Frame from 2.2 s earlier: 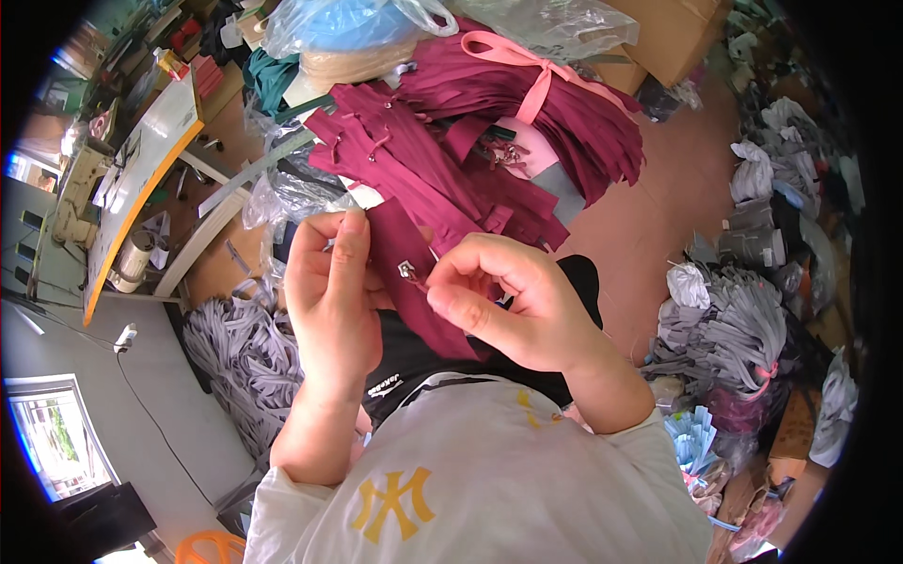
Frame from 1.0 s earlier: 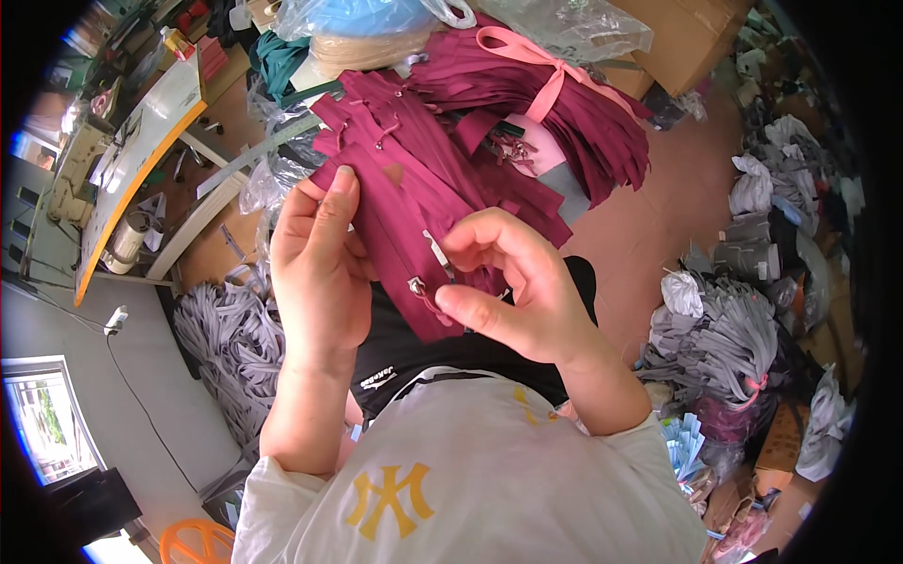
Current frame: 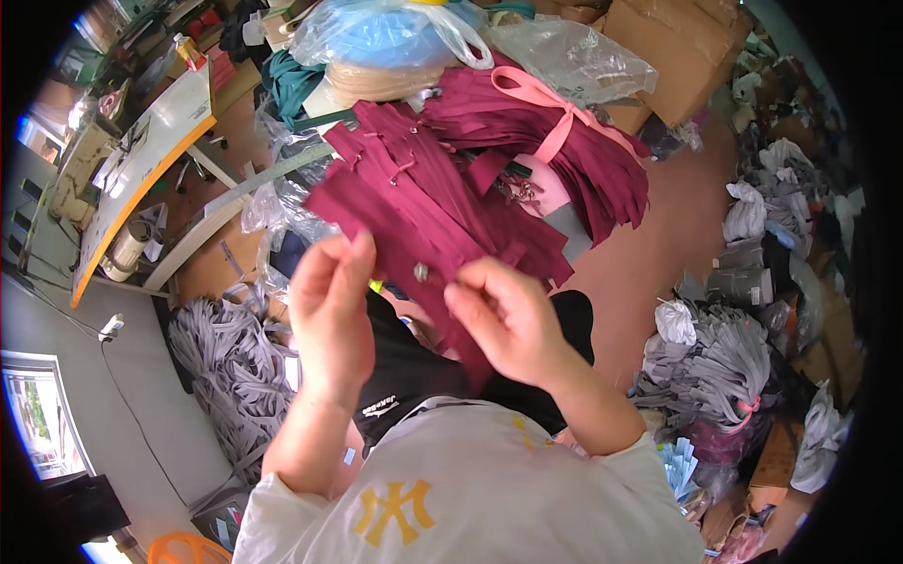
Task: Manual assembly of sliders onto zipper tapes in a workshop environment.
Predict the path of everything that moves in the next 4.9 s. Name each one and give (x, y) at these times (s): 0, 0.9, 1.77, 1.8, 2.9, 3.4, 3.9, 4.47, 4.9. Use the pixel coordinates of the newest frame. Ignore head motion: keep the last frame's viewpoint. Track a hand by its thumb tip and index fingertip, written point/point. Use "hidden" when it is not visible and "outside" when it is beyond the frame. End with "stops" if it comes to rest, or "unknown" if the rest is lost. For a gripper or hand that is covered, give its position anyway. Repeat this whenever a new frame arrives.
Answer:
maroon zipper with metal slider: (423, 282) (437, 222) (444, 236) (445, 239) (402, 176) (465, 196) (455, 197) (481, 173) (476, 175)
left hand: (356, 248)/(361, 246) (350, 171)/(335, 168) (371, 190)/(370, 198) (382, 190)/(381, 200) (408, 319)/(312, 266) (382, 243)/(385, 238) (400, 226)/(402, 218) (425, 215)/(424, 202) (431, 230)/(427, 215)
right hand: (453, 295)/(459, 300) (451, 245)/(457, 212) (461, 209)/(492, 226) (458, 222)/(491, 235) (408, 181)/(407, 149) (458, 198)/(482, 190) (444, 200)/(479, 200) (472, 131)/(470, 145) (456, 156)/(478, 147)

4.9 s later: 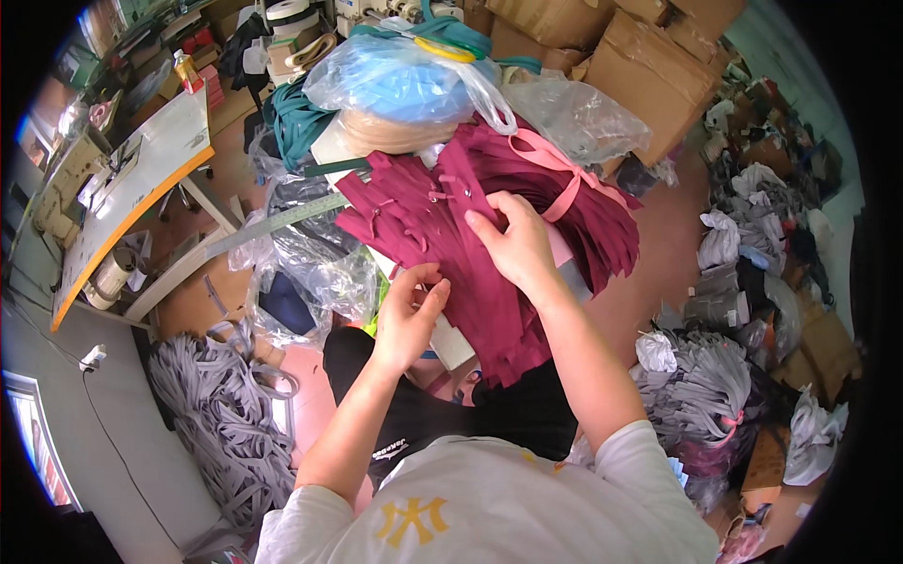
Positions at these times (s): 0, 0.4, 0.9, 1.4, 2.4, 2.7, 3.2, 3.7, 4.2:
maroon zipper with metal slider: (487, 233) (470, 234) (475, 228) (462, 249) (436, 282) (443, 275) (431, 271) (437, 274) hidden
loose pile of maroon zippers: (451, 254) (451, 254) (451, 254) (451, 254) (451, 254) (451, 254) (458, 266) (462, 275) (451, 281)
left hand: (445, 286)/(438, 270) (442, 284)/(433, 267) (435, 277)/(430, 264) (440, 278)/(439, 220) (397, 233)/(420, 218) (376, 175)/(380, 171) (391, 171)/(370, 150) (399, 174)/(377, 152) (350, 172)/(342, 160)
right hand: (469, 214)/(489, 205) (451, 226)/(465, 195) (474, 216)/(485, 173) (467, 256)/(459, 172) (456, 316)/(461, 305) (463, 315)/(482, 292) (461, 354)/(471, 309) (466, 364)/(479, 324) (517, 325)/(536, 300)

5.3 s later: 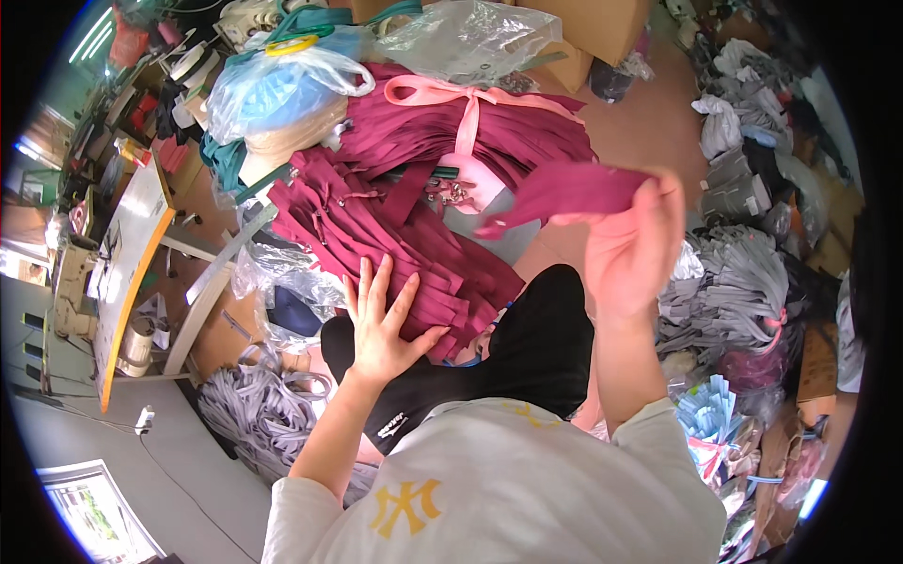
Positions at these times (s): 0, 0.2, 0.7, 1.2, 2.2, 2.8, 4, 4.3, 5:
loose pile of maroon zippers: (395, 251) (395, 251) (395, 251) (395, 251) (395, 251) (395, 251) (371, 250) (373, 250) (372, 259)
maroon zipper with metal slider: (564, 190) (544, 172) (321, 157) (377, 243) hidden hidden hidden hidden hidden
maroon zipper with metal slider: hidden hidden hidden hidden (467, 241) (443, 211) (386, 253) stops
left hand: (439, 328)/(415, 274) (428, 332)/(403, 279) (400, 309)/(362, 270) (386, 293)/(358, 260) (384, 267)/(333, 246) (383, 264)/(332, 245) (326, 232)/(303, 219) (316, 222)/(305, 207) (309, 268)/(295, 251)
right hand: (651, 188)/(625, 170) (653, 104)/(607, 90) (418, 160)/(422, 164) (431, 328)/(464, 324) (515, 260)/(528, 260) (443, 161)/(442, 144) (424, 306)/(406, 264) (424, 303)/(411, 261) (516, 164)/(523, 156)

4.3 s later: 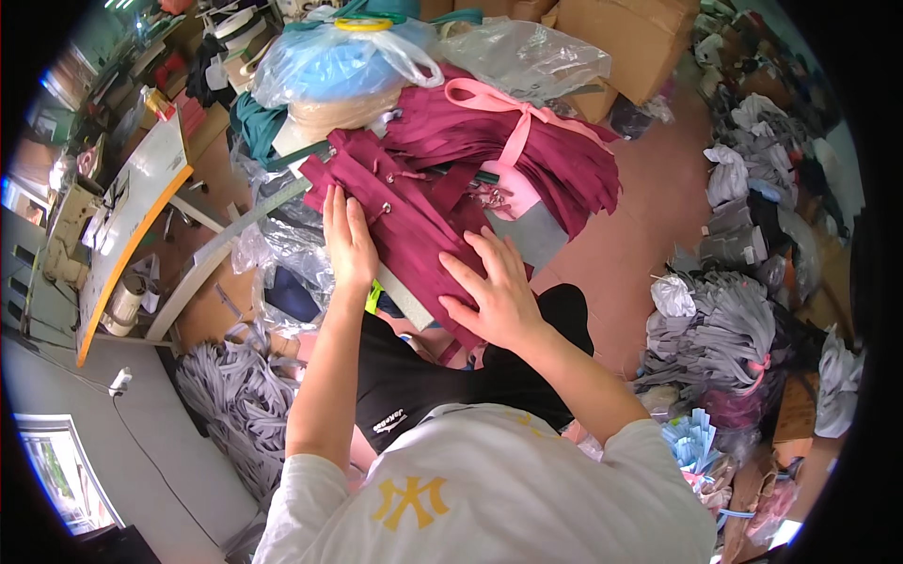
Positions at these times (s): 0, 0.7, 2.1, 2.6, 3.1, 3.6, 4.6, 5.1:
maroon zipper tape: hidden hidden (441, 337) (472, 341) (483, 354) (471, 358) (424, 331) (414, 334)
left hand: (351, 202)/(339, 187) (335, 247)/(320, 229) (406, 307)/(425, 292) (460, 347)/(463, 331) (472, 343)/(466, 331) (466, 340)/(466, 334) (418, 320)/(426, 313) (410, 321)/(419, 317)
right hand: (448, 299)/(446, 255) (552, 182)/(560, 175) (528, 353)/(526, 337) (481, 347)/(490, 333) (496, 338)/(486, 321) (488, 338)/(485, 320) (502, 217)/(506, 202) (521, 181)/(520, 183)

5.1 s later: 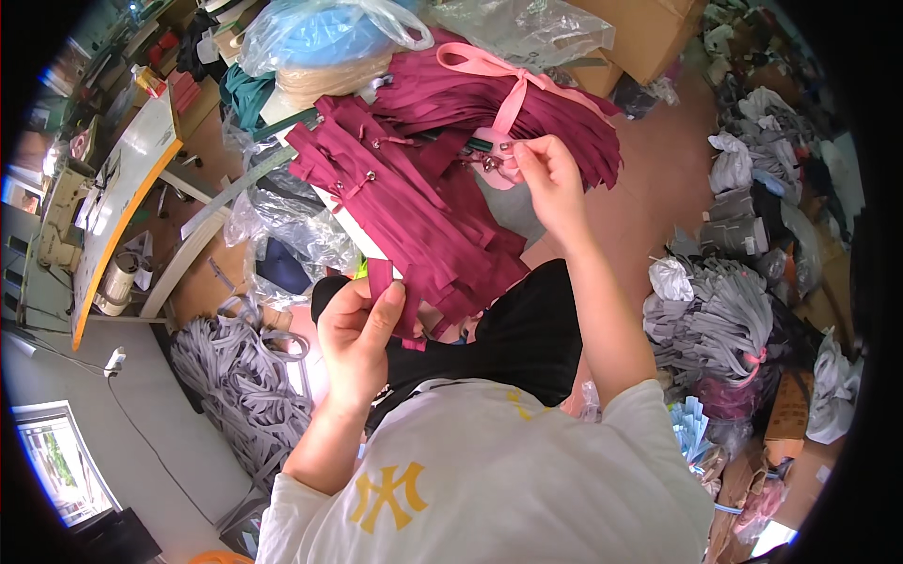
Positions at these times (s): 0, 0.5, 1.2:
maroon zipper tape: (395, 306) (411, 308) (410, 320)
small metal zipper slider: (505, 147) (456, 264) (459, 288)
left hand: (391, 291)/(401, 287) (401, 297)/(413, 291) (415, 316)/(414, 306)
right hand: (515, 149)/(514, 151) (484, 261)/(493, 256) (483, 281)/(488, 255)

